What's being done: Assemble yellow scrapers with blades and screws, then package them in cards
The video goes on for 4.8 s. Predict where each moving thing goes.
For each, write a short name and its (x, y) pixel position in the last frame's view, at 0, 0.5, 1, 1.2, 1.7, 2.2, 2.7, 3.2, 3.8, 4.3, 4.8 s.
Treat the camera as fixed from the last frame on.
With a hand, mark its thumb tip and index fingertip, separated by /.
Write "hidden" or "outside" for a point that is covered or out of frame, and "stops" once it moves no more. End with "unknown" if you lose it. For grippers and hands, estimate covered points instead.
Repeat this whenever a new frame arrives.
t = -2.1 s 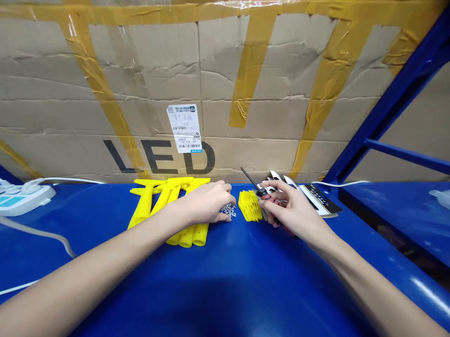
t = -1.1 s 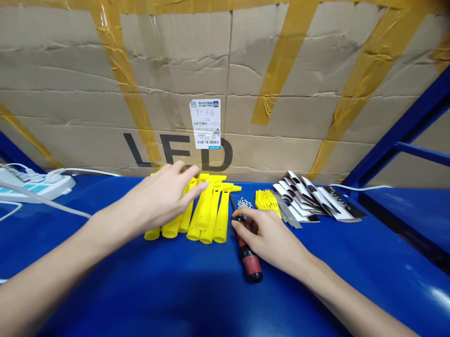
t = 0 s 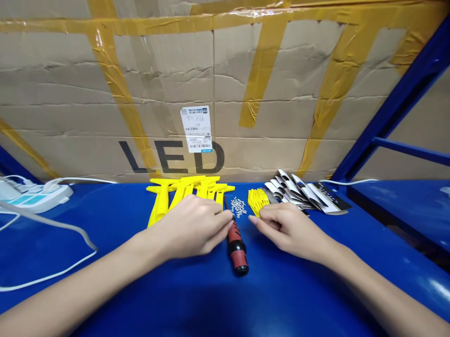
yellow scraper handle: (173, 216) (173, 216) (173, 216) (173, 216) (173, 216) (173, 216) (173, 216) (174, 212) (227, 199) (240, 191) (229, 196)
left hand: (228, 224)/(218, 228) (223, 212)/(215, 217) (218, 210)/(212, 214) (217, 210)/(212, 213) (214, 209)/(209, 212) (209, 199)/(203, 203) (192, 188)/(186, 185) (184, 194)/(184, 185) (228, 205)/(228, 195) (246, 198)/(241, 193) (234, 200)/(233, 194)
right hand: (251, 218)/(277, 232) (257, 221)/(273, 231) (265, 226)/(263, 232) (266, 227)/(266, 232) (266, 224)/(267, 229) (258, 223)/(262, 230) (269, 206)/(258, 198) (267, 207)/(257, 202) (258, 190)/(249, 194) (277, 187)/(276, 197) (278, 209)/(280, 209)

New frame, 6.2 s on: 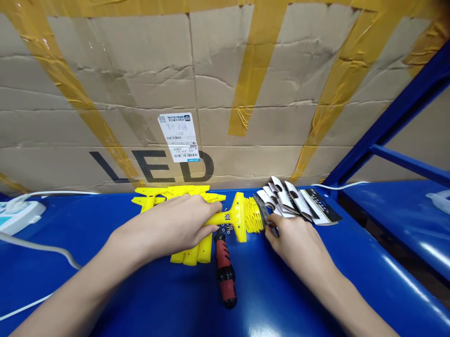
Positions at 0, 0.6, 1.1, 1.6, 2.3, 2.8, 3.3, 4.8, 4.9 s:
yellow scraper handle: (215, 219) (213, 229) (215, 232) (224, 243) (219, 235) (213, 228) (209, 226) (220, 231) (218, 228)
metal scraper blade: hidden hidden hidden hidden (262, 216) (264, 219) (261, 226) (252, 237) (251, 235)
left hand: (215, 226)/(217, 217) (213, 237)/(214, 229) (215, 241)/(216, 230) (223, 253)/(223, 245) (219, 242)/(216, 237) (216, 237)/(213, 227) (211, 235)/(212, 222) (228, 241)/(226, 229) (226, 239)/(227, 226)
right hand: (270, 226)/(268, 228) (270, 228)/(267, 229) (271, 229)/(265, 226) (273, 229)/(265, 225) (272, 228)/(266, 219) (271, 226)/(264, 205) (254, 234)/(262, 230) (245, 240)/(244, 223) (246, 237)/(243, 217)

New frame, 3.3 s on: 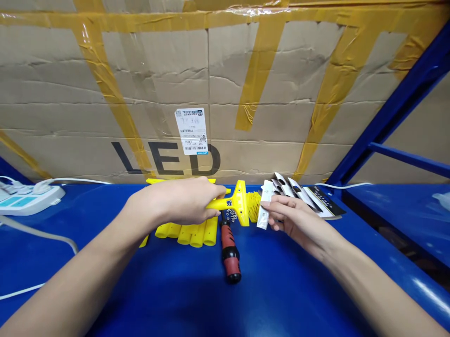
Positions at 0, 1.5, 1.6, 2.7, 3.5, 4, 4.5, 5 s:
yellow scraper handle: (217, 204) (227, 208) (225, 206) (218, 204) (220, 212) (223, 215) (226, 217) (229, 218)
metal scraper blade: (265, 204) (257, 214) (256, 212) (274, 257) (265, 214) (254, 219) (255, 221) (260, 222)
left hand: (219, 211)/(220, 203) (235, 216)/(233, 208) (233, 214)/(233, 206) (220, 212)/(224, 204) (221, 219)/(224, 211) (226, 222)/(225, 216) (230, 222)/(227, 217) (233, 225)/(230, 220)
right hand: (259, 209)/(266, 210) (251, 214)/(250, 204) (251, 211)/(248, 200) (280, 267)/(270, 245) (260, 215)/(265, 221) (248, 211)/(259, 222) (246, 217)/(250, 213) (251, 216)/(258, 214)

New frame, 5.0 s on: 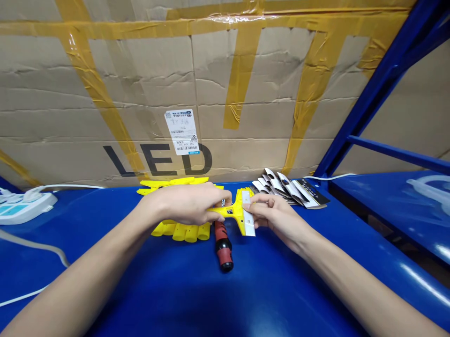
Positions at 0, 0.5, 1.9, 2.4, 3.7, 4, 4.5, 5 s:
metal scraper blade: (248, 213) (250, 212) (249, 213) (257, 218) (247, 208) (248, 209) stops
left hand: (224, 218)/(221, 214) (225, 218)/(223, 213) (224, 218)/(222, 212) (224, 217)/(221, 212) (224, 214)/(219, 211) (225, 214)/(220, 211) (226, 213)/(227, 205) (225, 210)/(246, 221)
right hand: (239, 208)/(247, 207) (240, 205)/(248, 212) (236, 205)/(246, 206) (240, 199)/(245, 205) (239, 204)/(248, 200) (241, 202)/(246, 196) (241, 203)/(244, 194) (242, 205)/(248, 196)

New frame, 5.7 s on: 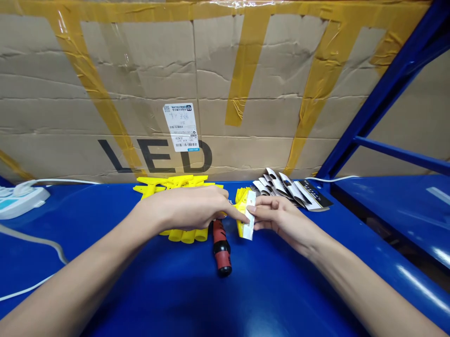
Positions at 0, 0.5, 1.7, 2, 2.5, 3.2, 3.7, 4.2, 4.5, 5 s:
yellow scraper handle: (224, 210) (220, 204) (217, 205) (216, 204) (216, 203) (218, 204) (217, 203) (221, 210) (222, 211) (220, 205)
metal scraper blade: (250, 215) (241, 206) (239, 207) (238, 205) (238, 204) (242, 206) (241, 205) (248, 213) (249, 215) (245, 206)
yellow clamp plate: hidden hidden (257, 192) (252, 188) (258, 181) (273, 193) (259, 202) (264, 211) (267, 213) (270, 202)
left hand: (214, 209)/(247, 223) (209, 202)/(239, 214) (213, 205)/(238, 215) (208, 204)/(236, 213) (211, 203)/(237, 212) (218, 206)/(241, 214) (217, 204)/(240, 212) (217, 209)/(246, 220) (216, 210)/(247, 223) (207, 204)/(244, 216)
right hand: (241, 212)/(248, 215) (266, 206)/(260, 200) (265, 197)/(262, 189) (262, 190)/(260, 182) (258, 191)/(265, 179) (266, 197)/(273, 192) (251, 195)/(251, 198) (243, 205)/(269, 207) (242, 208)/(276, 209) (254, 184)/(255, 198)

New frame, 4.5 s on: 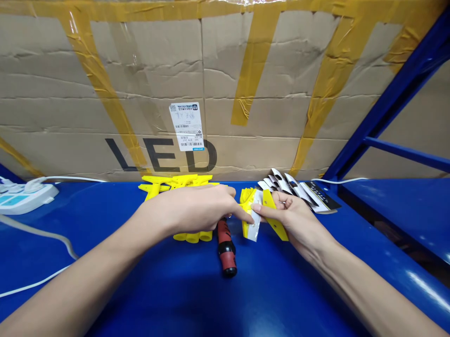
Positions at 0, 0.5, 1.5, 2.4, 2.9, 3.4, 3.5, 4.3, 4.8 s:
yellow scraper handle: (227, 212) (226, 205) (228, 203) (228, 202) (231, 199) (230, 200) (229, 201) (229, 204) (223, 199)
metal scraper blade: (255, 215) (252, 207) (252, 206) (252, 208) (257, 205) (256, 209) (260, 208) (261, 210) (252, 205)
yellow clamp plate: (274, 214) (277, 203) (252, 202) (254, 200) (257, 197) (255, 202) (254, 203) (253, 208) (244, 202)
left hand: (221, 210)/(253, 223) (213, 204)/(250, 217) (216, 202)/(247, 215) (217, 203)/(247, 212) (229, 202)/(251, 207) (232, 204)/(251, 202) (232, 205)/(254, 200) (243, 212)/(253, 187) (240, 209)/(216, 197)
right hand: (249, 209)/(283, 211) (261, 185)/(261, 198) (248, 201)/(246, 203) (253, 193)/(253, 196) (256, 190)/(261, 199) (251, 205)/(256, 202) (252, 206)/(257, 203) (249, 214)/(256, 205) (250, 206)/(249, 205)

